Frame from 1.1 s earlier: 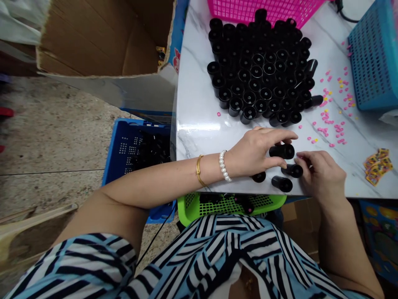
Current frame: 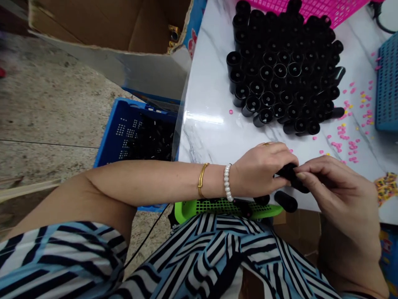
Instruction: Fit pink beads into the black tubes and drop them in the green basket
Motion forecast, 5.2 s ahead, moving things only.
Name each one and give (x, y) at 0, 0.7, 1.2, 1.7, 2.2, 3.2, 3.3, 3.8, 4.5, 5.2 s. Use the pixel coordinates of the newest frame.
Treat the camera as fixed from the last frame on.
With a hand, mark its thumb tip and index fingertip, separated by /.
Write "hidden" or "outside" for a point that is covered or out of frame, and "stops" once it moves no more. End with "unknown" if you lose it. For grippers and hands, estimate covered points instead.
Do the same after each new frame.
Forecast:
black plastic tube: (287, 172) hidden hidden (270, 147) (275, 150) (276, 152) (278, 149) (278, 156) (285, 149) (275, 150)
left hand: (290, 179)/(296, 170) (294, 151)/(287, 145) unknown

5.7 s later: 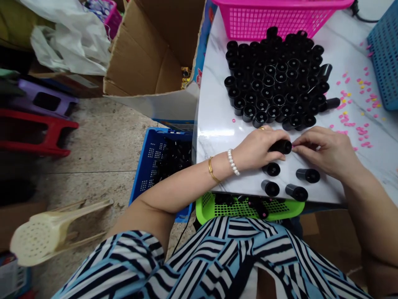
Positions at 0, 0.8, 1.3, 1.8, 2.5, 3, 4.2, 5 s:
black plastic tube: (281, 146) (282, 158) (281, 154) (278, 153) (280, 150) (267, 180) (267, 195) (267, 195)
black plastic tube: (308, 175) (308, 175) (308, 175) (308, 175) (308, 175) (308, 175) (308, 175) (296, 175)
left hand: (283, 157)/(288, 144) (290, 169)/(292, 155) (288, 162)/(290, 149) (287, 159)/(289, 151) (285, 157)/(287, 153) (265, 185)/(273, 175) (278, 162)/(279, 163) (293, 181)/(302, 175)
right hand: (294, 145)/(293, 147) (299, 153)/(298, 154) (287, 153)/(290, 154) (281, 147)/(291, 147) (280, 149)/(289, 145) (336, 182)/(343, 186) (314, 176)/(313, 171) (313, 177)/(316, 176)

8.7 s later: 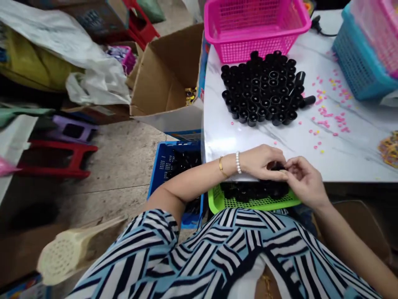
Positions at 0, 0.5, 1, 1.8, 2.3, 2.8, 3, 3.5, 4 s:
bunch of black tubes: hidden hidden hidden (274, 117) (271, 119) (270, 135) (267, 148) (261, 145) (261, 145)
left hand: (288, 180)/(282, 171) (273, 144)/(274, 142) (279, 155)/(277, 155) (255, 129)/(254, 110) (261, 131)/(262, 109) (264, 144)/(266, 123) (262, 156)/(264, 134) (260, 167)/(250, 151) (278, 177)/(270, 159)
right hand: (280, 177)/(286, 172) (323, 153)/(325, 150) (301, 156)/(302, 154) (291, 125)/(296, 107) (270, 129)/(276, 105) (269, 141)/(267, 124) (267, 153)/(265, 136) (316, 161)/(319, 148) (311, 176)/(313, 160)

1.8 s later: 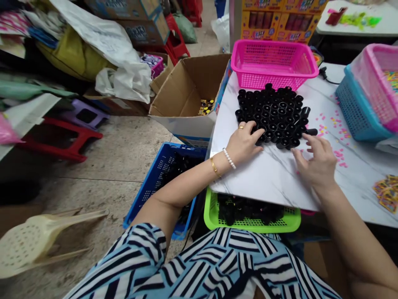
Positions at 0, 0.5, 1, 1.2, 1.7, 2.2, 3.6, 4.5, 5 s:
bunch of black tubes: (280, 140) (276, 141) (273, 156) (269, 167) (265, 163) stops
black plastic tube: hidden hidden hidden hidden (255, 174) (255, 174) (255, 174) (259, 175) (271, 192)
left hand: (260, 147)/(262, 130) (265, 151)/(269, 131) (266, 163)/(272, 144) (263, 174)/(269, 154) (261, 184)/(254, 167) (277, 198)/(271, 178) (286, 199)/(280, 193) (265, 181)/(260, 167) (277, 199)/(271, 187)
right hand: (294, 150)/(301, 135) (274, 150)/(283, 130) (272, 161)/(272, 145) (268, 172)/(268, 156) (314, 189)/(318, 177) (308, 203)/(312, 187) (282, 187)/(293, 187) (292, 186)/(295, 185) (272, 193)/(276, 193)

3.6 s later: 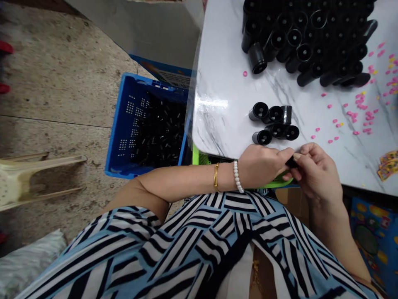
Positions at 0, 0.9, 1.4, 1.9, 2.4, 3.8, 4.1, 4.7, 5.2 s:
black plastic tube: (262, 137) (266, 139) (276, 160) (277, 162) (278, 160) hidden hidden hidden hidden
black plastic tube: (276, 130) (276, 130) (276, 130) (276, 130) (276, 130) (276, 130) (278, 145) (276, 151) (276, 150)
left hand: (289, 167)/(284, 160) (272, 147)/(271, 127) (281, 167)/(276, 153) (280, 169)/(275, 156) (281, 168)/(278, 155) (281, 150)/(282, 122) (279, 152)/(278, 140) (276, 160)/(275, 145) (276, 158)/(275, 144)
right hand: (291, 155)/(302, 156) (300, 154)/(303, 153) (278, 161)/(282, 161) (278, 156)/(285, 157) (281, 157)/(285, 155) (302, 152)/(305, 153) (296, 157)/(297, 157) (293, 161)/(293, 157) (307, 171)/(309, 166)

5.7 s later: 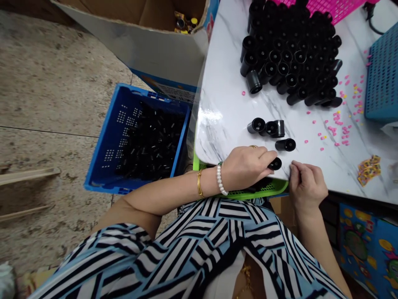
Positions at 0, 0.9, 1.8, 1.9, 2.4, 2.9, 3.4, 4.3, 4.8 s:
black plastic tube: (274, 164) (275, 165) (276, 166) (275, 167) (277, 166) (277, 164) (274, 164) (262, 184) hidden
left hand: (272, 170)/(272, 157) (276, 170)/(271, 159) (276, 170)/(271, 160) (275, 169)/(270, 160) (277, 170)/(271, 160) (275, 169)/(272, 162) (273, 169)/(271, 162) (263, 190)/(259, 178) (258, 136)/(258, 117)
right hand: (292, 167)/(293, 162) (280, 165)/(281, 166) (278, 160)/(283, 162) (278, 159)/(283, 162) (274, 163)/(282, 160) (277, 162)/(281, 160) (278, 161)/(282, 161) (322, 150)/(321, 149) (311, 154)/(312, 155)

